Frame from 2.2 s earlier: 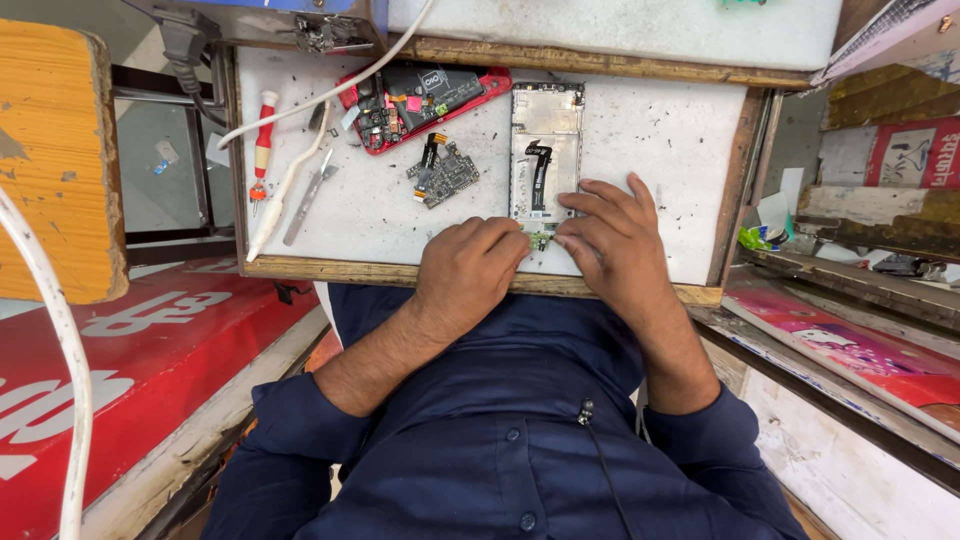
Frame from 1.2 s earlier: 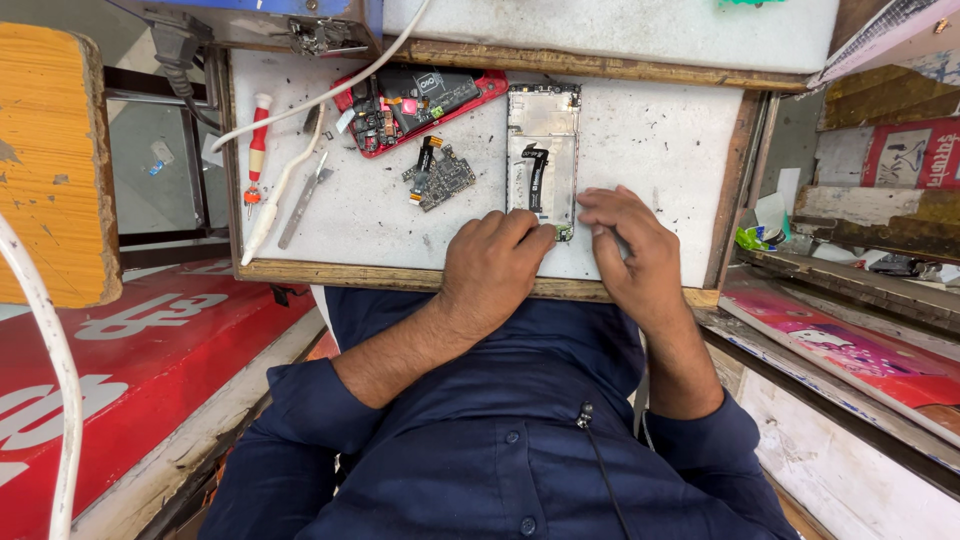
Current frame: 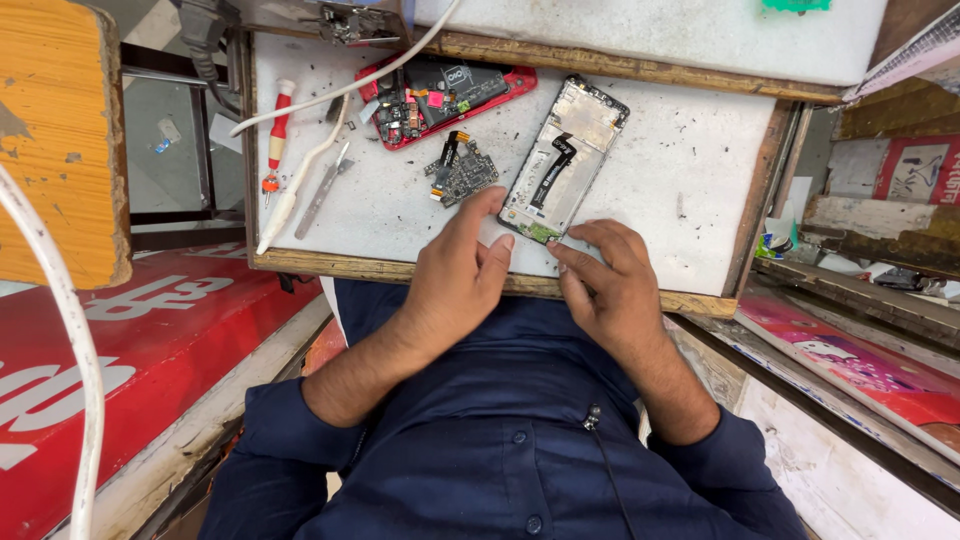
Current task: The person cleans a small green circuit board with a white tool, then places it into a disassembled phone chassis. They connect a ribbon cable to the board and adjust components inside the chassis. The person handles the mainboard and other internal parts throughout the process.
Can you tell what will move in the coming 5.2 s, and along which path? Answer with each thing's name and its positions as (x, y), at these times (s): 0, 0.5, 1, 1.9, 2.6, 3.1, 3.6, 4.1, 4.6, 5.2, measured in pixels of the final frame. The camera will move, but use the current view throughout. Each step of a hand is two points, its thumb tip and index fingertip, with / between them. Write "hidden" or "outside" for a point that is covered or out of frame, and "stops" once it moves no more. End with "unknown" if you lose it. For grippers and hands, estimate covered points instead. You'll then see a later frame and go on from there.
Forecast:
phone chassis with silver inner plate: (564, 159) (571, 161) (595, 146) (600, 150) stops
small green circuit board: (540, 233) (548, 239) (559, 232) (555, 230) (552, 226) (552, 225) (553, 225) stops
left hand: (505, 243)/(496, 193) (534, 232)/(524, 199) (544, 231)/(535, 177) (551, 239)/(537, 178) (560, 238)/(539, 176) (556, 234)/(535, 174) (562, 235)/(540, 175) (564, 239)/(543, 178) (564, 239)/(546, 184) (553, 233)/(547, 171)
right hand: (568, 271)/(553, 246) (588, 258)/(578, 245) (578, 233)/(572, 210) (577, 239)/(571, 219) (576, 237)/(571, 210) (572, 239)/(569, 212) (578, 236)/(573, 206) (582, 235)/(575, 220) (581, 232)/(577, 220) (581, 227)/(577, 216)

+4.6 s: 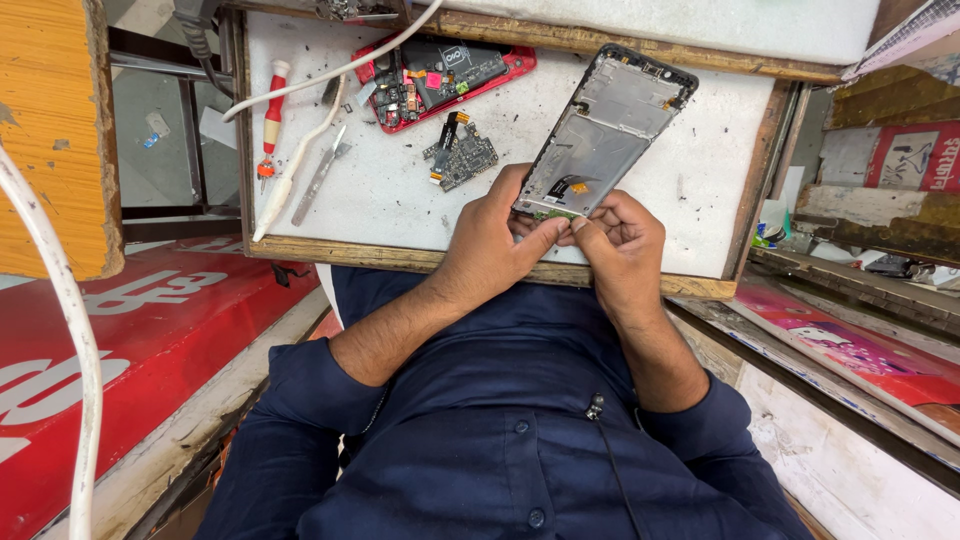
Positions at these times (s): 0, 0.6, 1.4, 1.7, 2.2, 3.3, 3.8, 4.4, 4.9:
phone chassis with silver inner plate: (605, 137) (603, 130) (609, 131) (613, 134) (621, 138) (623, 150) (618, 164) (622, 152) (612, 132)
right hand: (580, 219)/(576, 207) (580, 213)/(576, 203) (578, 214)/(577, 206) (576, 221)/(579, 206) (575, 217)/(583, 201) (575, 220)/(579, 206) (571, 227)/(577, 212) (567, 220)/(591, 197) (572, 216)/(586, 185)

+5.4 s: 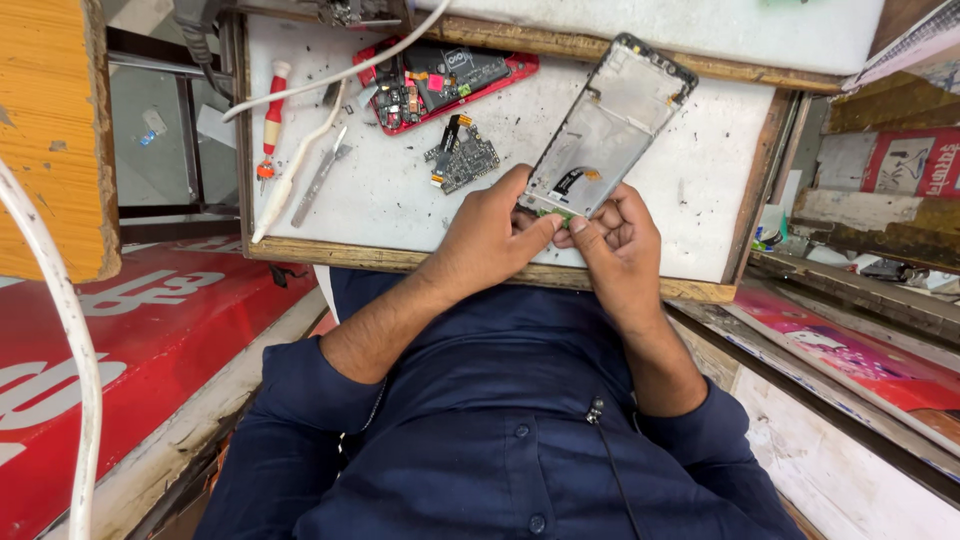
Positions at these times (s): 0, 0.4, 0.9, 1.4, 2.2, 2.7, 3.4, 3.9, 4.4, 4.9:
phone chassis with silver inner plate: (607, 131) (603, 131) (601, 129) (601, 127) (607, 124) (611, 132) (616, 133) (626, 142) (632, 151) (633, 160)
left hand: (556, 221)/(544, 188) (554, 220)/(538, 194) (556, 219)/(539, 192) (559, 215)/(535, 157) (557, 218)/(558, 202) (561, 226)/(563, 206) (558, 230)/(563, 210) (557, 225)/(548, 155) (559, 226)/(555, 160) (553, 227)/(556, 161)

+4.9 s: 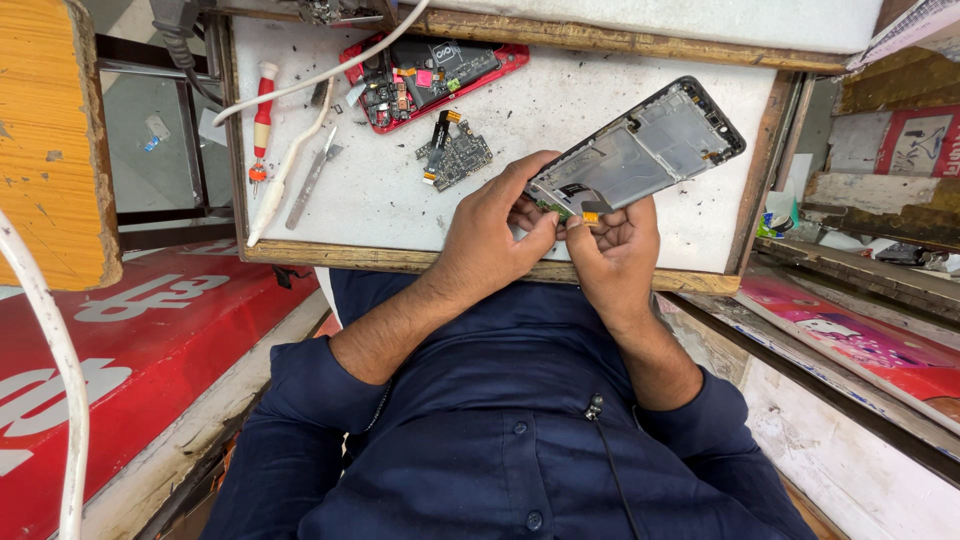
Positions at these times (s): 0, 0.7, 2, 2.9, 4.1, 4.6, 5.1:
phone chassis with silver inner plate: (634, 150) (585, 140) (565, 147) stops
black ribbon cable with orange ends: (439, 132) (439, 132) (543, 182) (572, 175) (569, 174) (568, 159) (567, 163)
left hand: (554, 220)/(556, 153) (529, 220)/(518, 157) (537, 186)/(532, 177) (575, 173)/(567, 166) (566, 173)/(558, 171) (576, 158)/(570, 142) (578, 153)/(573, 148)
right hand: (577, 217)/(599, 182) (584, 220)/(581, 169) (635, 194)/(627, 185) (581, 235)/(570, 219) (580, 239)/(570, 220) (568, 241)/(574, 221) (582, 239)/(575, 213)

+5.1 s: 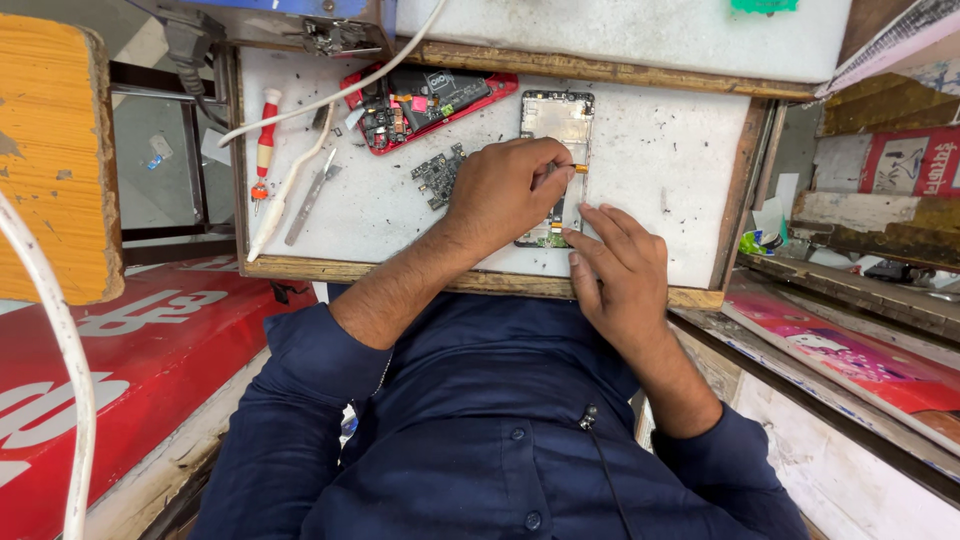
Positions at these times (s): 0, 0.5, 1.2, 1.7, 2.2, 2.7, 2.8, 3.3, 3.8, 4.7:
left hand: (569, 174)/(564, 169) (571, 179)/(565, 179) (576, 188)/(567, 176) (576, 202)/(569, 186) (574, 201)/(570, 186) (576, 195)/(570, 181) (578, 194)/(574, 179) (571, 166)/(569, 160) (574, 139)/(571, 133) (575, 142)/(566, 138)
right hand: (575, 256)/(567, 231) (569, 258)/(564, 236) (573, 255)/(566, 235) (571, 254)/(566, 236) (572, 253)/(567, 234) (572, 251)/(566, 229) (574, 251)/(566, 230) (561, 258)/(563, 231) (552, 263)/(562, 231) (554, 265)/(561, 237)

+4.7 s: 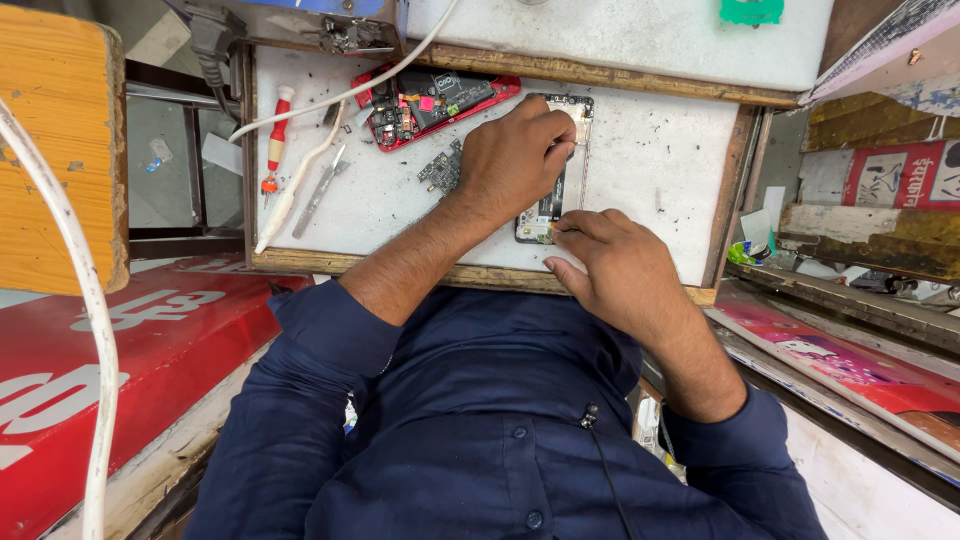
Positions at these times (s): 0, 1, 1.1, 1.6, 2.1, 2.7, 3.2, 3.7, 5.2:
phone chassis with silver inner plate: (555, 170) (556, 178) (556, 178) (556, 175) (558, 174) (560, 173) (548, 175) (529, 199) (560, 200)
small green circuit board: (550, 235) (550, 235) (550, 235) (550, 235) (550, 235) (550, 235) (552, 240) (569, 246) hidden
dark gray phone mainboard: (442, 170) (442, 170) (442, 170) (442, 170) (442, 170) (461, 178) (463, 180) (462, 177) (509, 176)
left hand: (572, 149)/(564, 145) (571, 159)/(564, 147) (571, 157)/(564, 147) (551, 137)/(557, 111) (406, 193)/(397, 166) (470, 210)/(452, 174) (470, 210)/(450, 176) (468, 210)/(444, 177) (503, 209)/(494, 173)
right hand: (552, 266)/(559, 240) (556, 244)/(561, 200) (556, 241)/(560, 194) (556, 237)/(558, 168) (561, 236)/(573, 153) (602, 193)/(610, 161) (560, 166)/(571, 132) (557, 181)/(532, 128) (569, 160)/(561, 135)

